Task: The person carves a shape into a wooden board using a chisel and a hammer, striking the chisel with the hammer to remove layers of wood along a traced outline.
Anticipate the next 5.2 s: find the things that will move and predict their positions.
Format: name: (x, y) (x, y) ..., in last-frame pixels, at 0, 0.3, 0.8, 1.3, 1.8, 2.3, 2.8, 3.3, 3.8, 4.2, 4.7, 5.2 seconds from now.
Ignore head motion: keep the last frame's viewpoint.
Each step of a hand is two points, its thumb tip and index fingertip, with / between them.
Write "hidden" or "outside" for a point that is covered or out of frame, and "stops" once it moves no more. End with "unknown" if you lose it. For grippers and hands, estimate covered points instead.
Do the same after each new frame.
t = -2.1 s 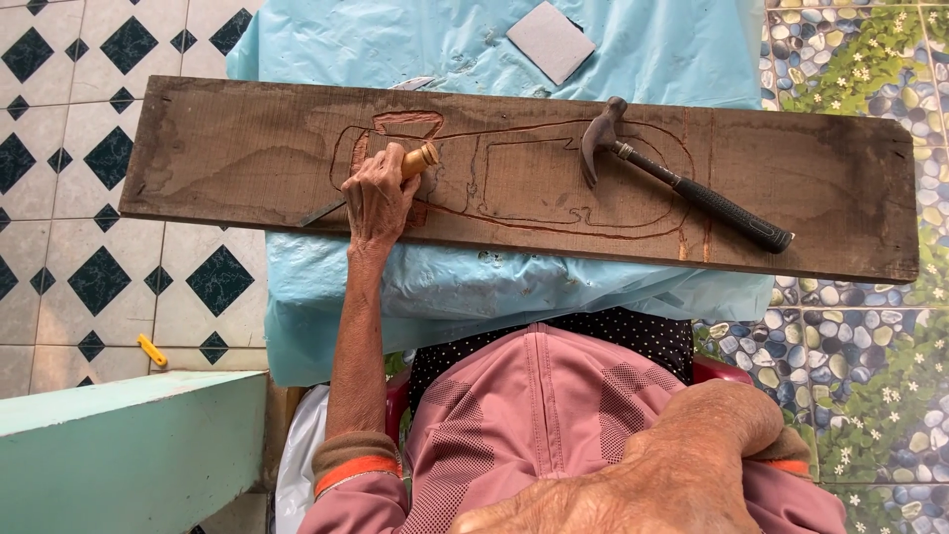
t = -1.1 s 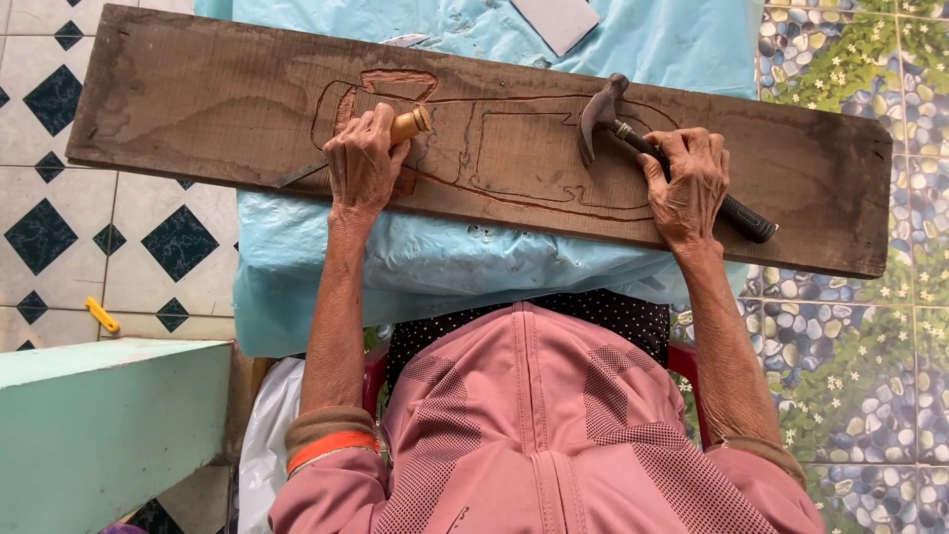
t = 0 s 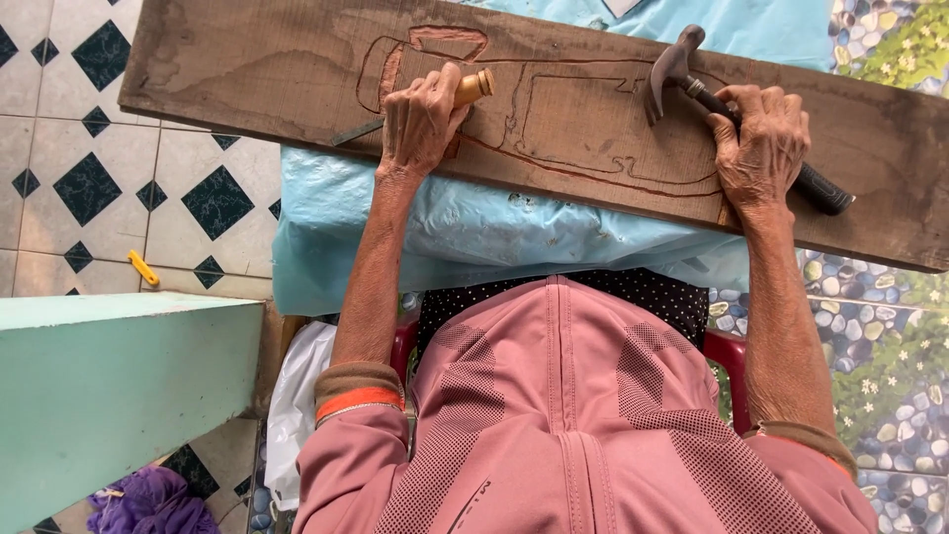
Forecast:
wooden-handled chisel: (421, 108) (417, 90) (468, 62) (474, 70) (472, 71) (497, 78) (498, 88) (494, 112) (540, 155) (538, 153) (527, 147) (502, 113)
left hand: (464, 93)/(449, 90) (470, 68)/(445, 55) (483, 18)/outside (495, 30)/(497, 30) (494, 29)/(494, 28) (537, 41)/(530, 33) (537, 54)/(527, 51) (535, 78)/(524, 67) (597, 144)/(588, 123) (592, 145)/(586, 116) (587, 134)/(578, 105) (558, 83)/(534, 77)
right hand: (711, 113)/(725, 98) (709, 126)/(720, 108) (705, 144)/(715, 135) (705, 146)/(715, 141) (702, 147)/(714, 140) (702, 146)/(713, 140) (697, 153)/(708, 144) (692, 169)/(702, 156) (685, 163)/(696, 150) (685, 163)/(696, 149) (686, 162)/(697, 150) (694, 166)/(703, 154)

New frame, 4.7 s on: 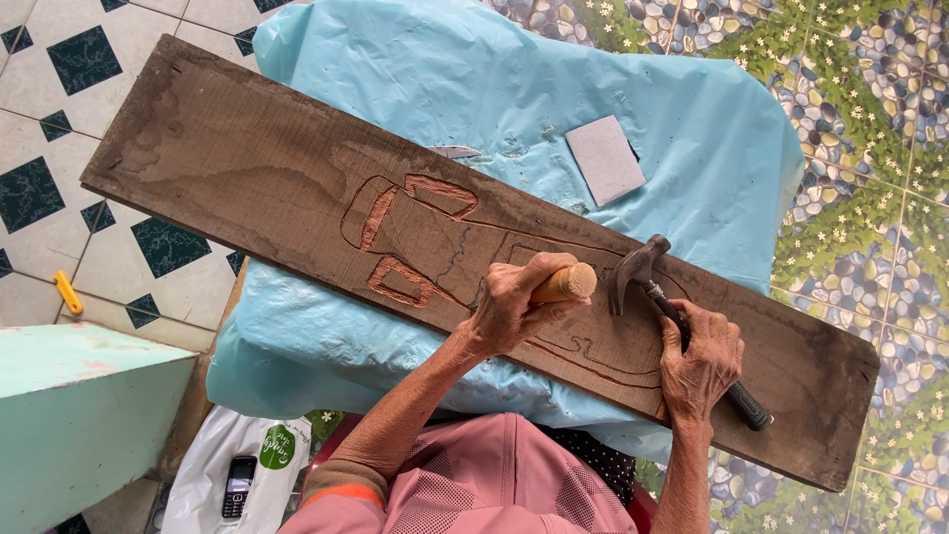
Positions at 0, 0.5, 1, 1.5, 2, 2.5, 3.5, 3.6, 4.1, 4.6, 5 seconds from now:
wooden-handled chisel: (522, 297) (504, 261) (473, 240) (475, 232) (467, 237) (477, 245) (509, 253) (510, 257) stops
left hand: (582, 301)/(578, 269) (564, 249)/(541, 235) (501, 214)/(500, 195) (503, 197)/(500, 191) (495, 203)/(494, 199) (510, 211)/(507, 206) (556, 240)/(548, 221) (555, 248)/(546, 229) (551, 245)/(543, 228) (558, 256)/(547, 239) (553, 255)/(545, 237)

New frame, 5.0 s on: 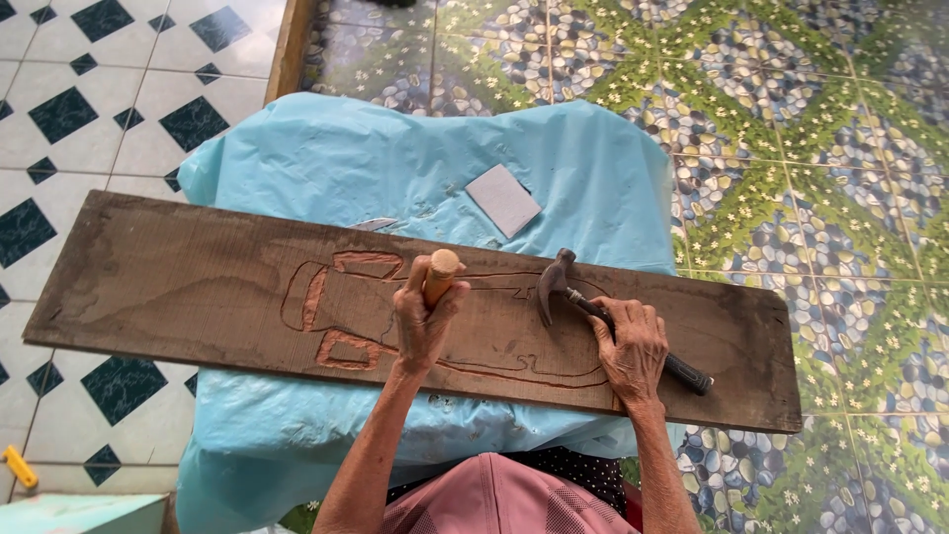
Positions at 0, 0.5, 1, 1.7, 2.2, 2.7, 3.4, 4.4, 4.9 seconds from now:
wooden-handled chisel: (430, 301) (395, 294) (411, 301) (383, 296) (395, 300) (398, 301) (432, 308) (436, 315) (359, 307)
black-handled claw hammer: (608, 317) (608, 317) (608, 317) (608, 317) (608, 317) (608, 317) (604, 320) (656, 211) (620, 307)
left hand: (465, 284)/(456, 271) (407, 260)/(420, 259) (434, 277)/(430, 260) (407, 270)/(400, 255) (421, 273)/(414, 256) (426, 272)/(417, 258) (473, 284)/(450, 251) (472, 298)/(458, 293) (353, 287)/(378, 283)
right hand: (591, 316)/(594, 304) (597, 321)/(601, 309) (597, 322)/(607, 315) (596, 319)/(606, 315) (599, 319)/(606, 315) (595, 317)/(604, 315) (595, 317)/(604, 316) (649, 226)/(644, 245) (608, 309)/(609, 301)

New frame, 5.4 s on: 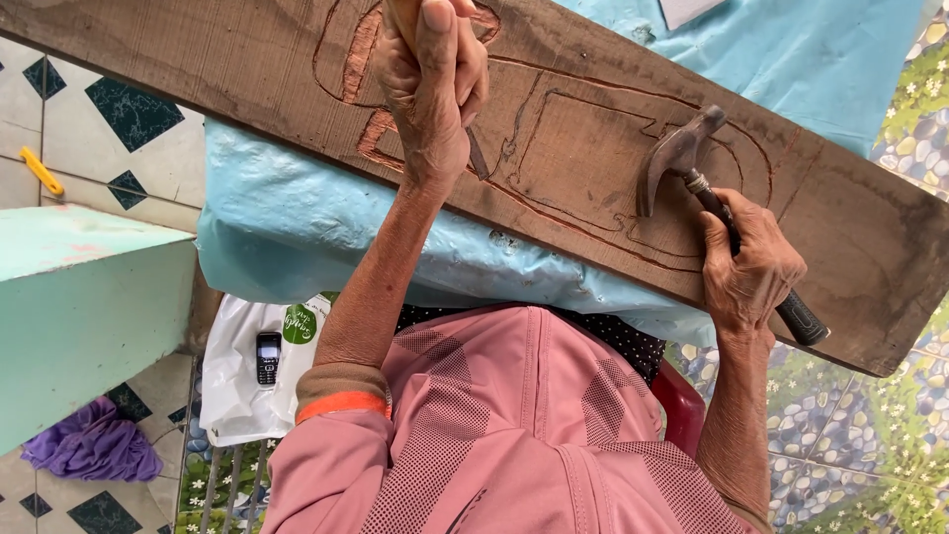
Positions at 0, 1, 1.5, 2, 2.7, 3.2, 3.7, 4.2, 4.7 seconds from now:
wooden-handled chisel: (437, 62) (495, 81) (527, 88) (533, 95) (399, 119) (454, 199) (450, 209) (451, 212) (448, 220)
black-handled claw hammer: (721, 217) (716, 214) (731, 148) (759, 29) (725, 181) (756, 188) (766, 190) (774, 196) (774, 196)
long carved wooden board: (507, 116) (507, 116) (507, 116) (507, 116) (507, 116) (531, 102) stops
left hand: (437, 11)/(464, 31) (550, 41)/(541, 15) (592, 59)/(569, 49) (597, 74)/(565, 67) (468, 74)/(454, 65) (525, 202)/(504, 175) (527, 200)/(498, 190) (527, 212)/(500, 188) (526, 211)/(511, 190)
right hand: (707, 207)/(716, 191) (701, 203)/(710, 190) (935, 17)/(893, 20) (722, 55)/(714, 9) (710, 163)/(723, 162) (723, 154)/(740, 148) (720, 146)/(741, 136) (919, 270)/(945, 263) (913, 318)/(902, 346)

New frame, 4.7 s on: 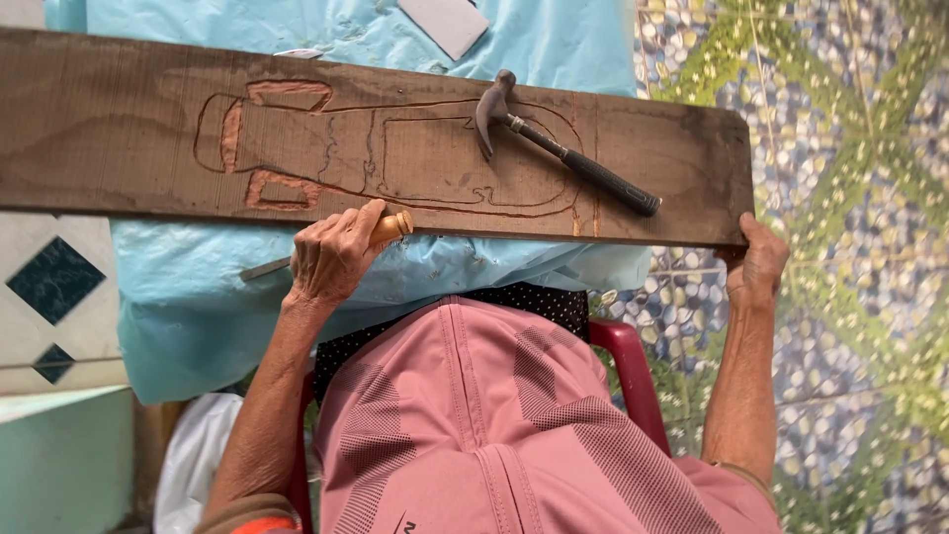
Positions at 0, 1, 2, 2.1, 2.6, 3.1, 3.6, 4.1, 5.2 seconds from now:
right hand: (744, 214)/(750, 237) (606, 136)/(606, 110) (546, 139)/(555, 117) stops

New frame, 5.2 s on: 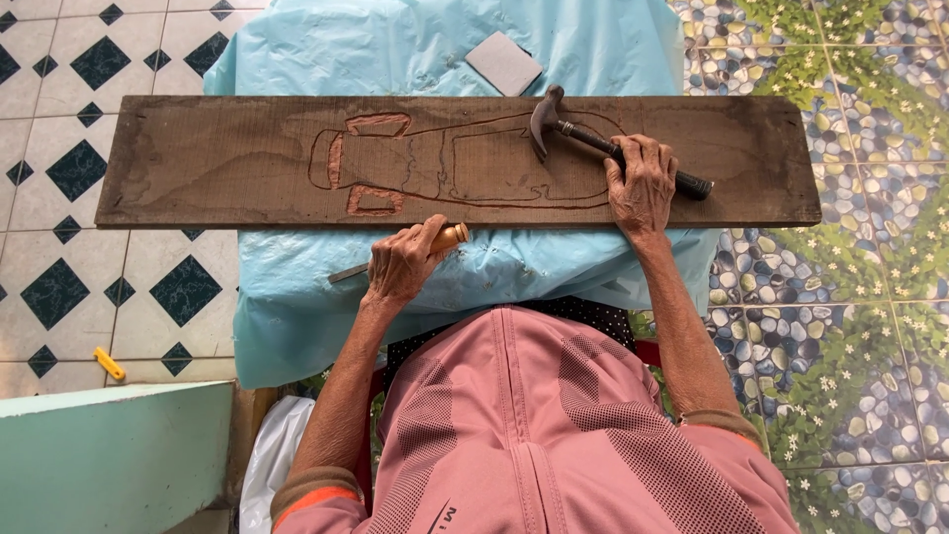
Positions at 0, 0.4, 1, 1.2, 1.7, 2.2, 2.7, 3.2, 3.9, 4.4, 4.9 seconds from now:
right hand: (608, 161)/(615, 142) (513, 307)/(502, 310) (504, 346)/(501, 339) (497, 349)/(498, 342) (503, 355)/(493, 338) (517, 305)/(508, 296) (496, 316)/(497, 319) (504, 337)/(497, 336) (500, 325)/(495, 309) (510, 318)/(495, 322) (595, 149)/(600, 130)

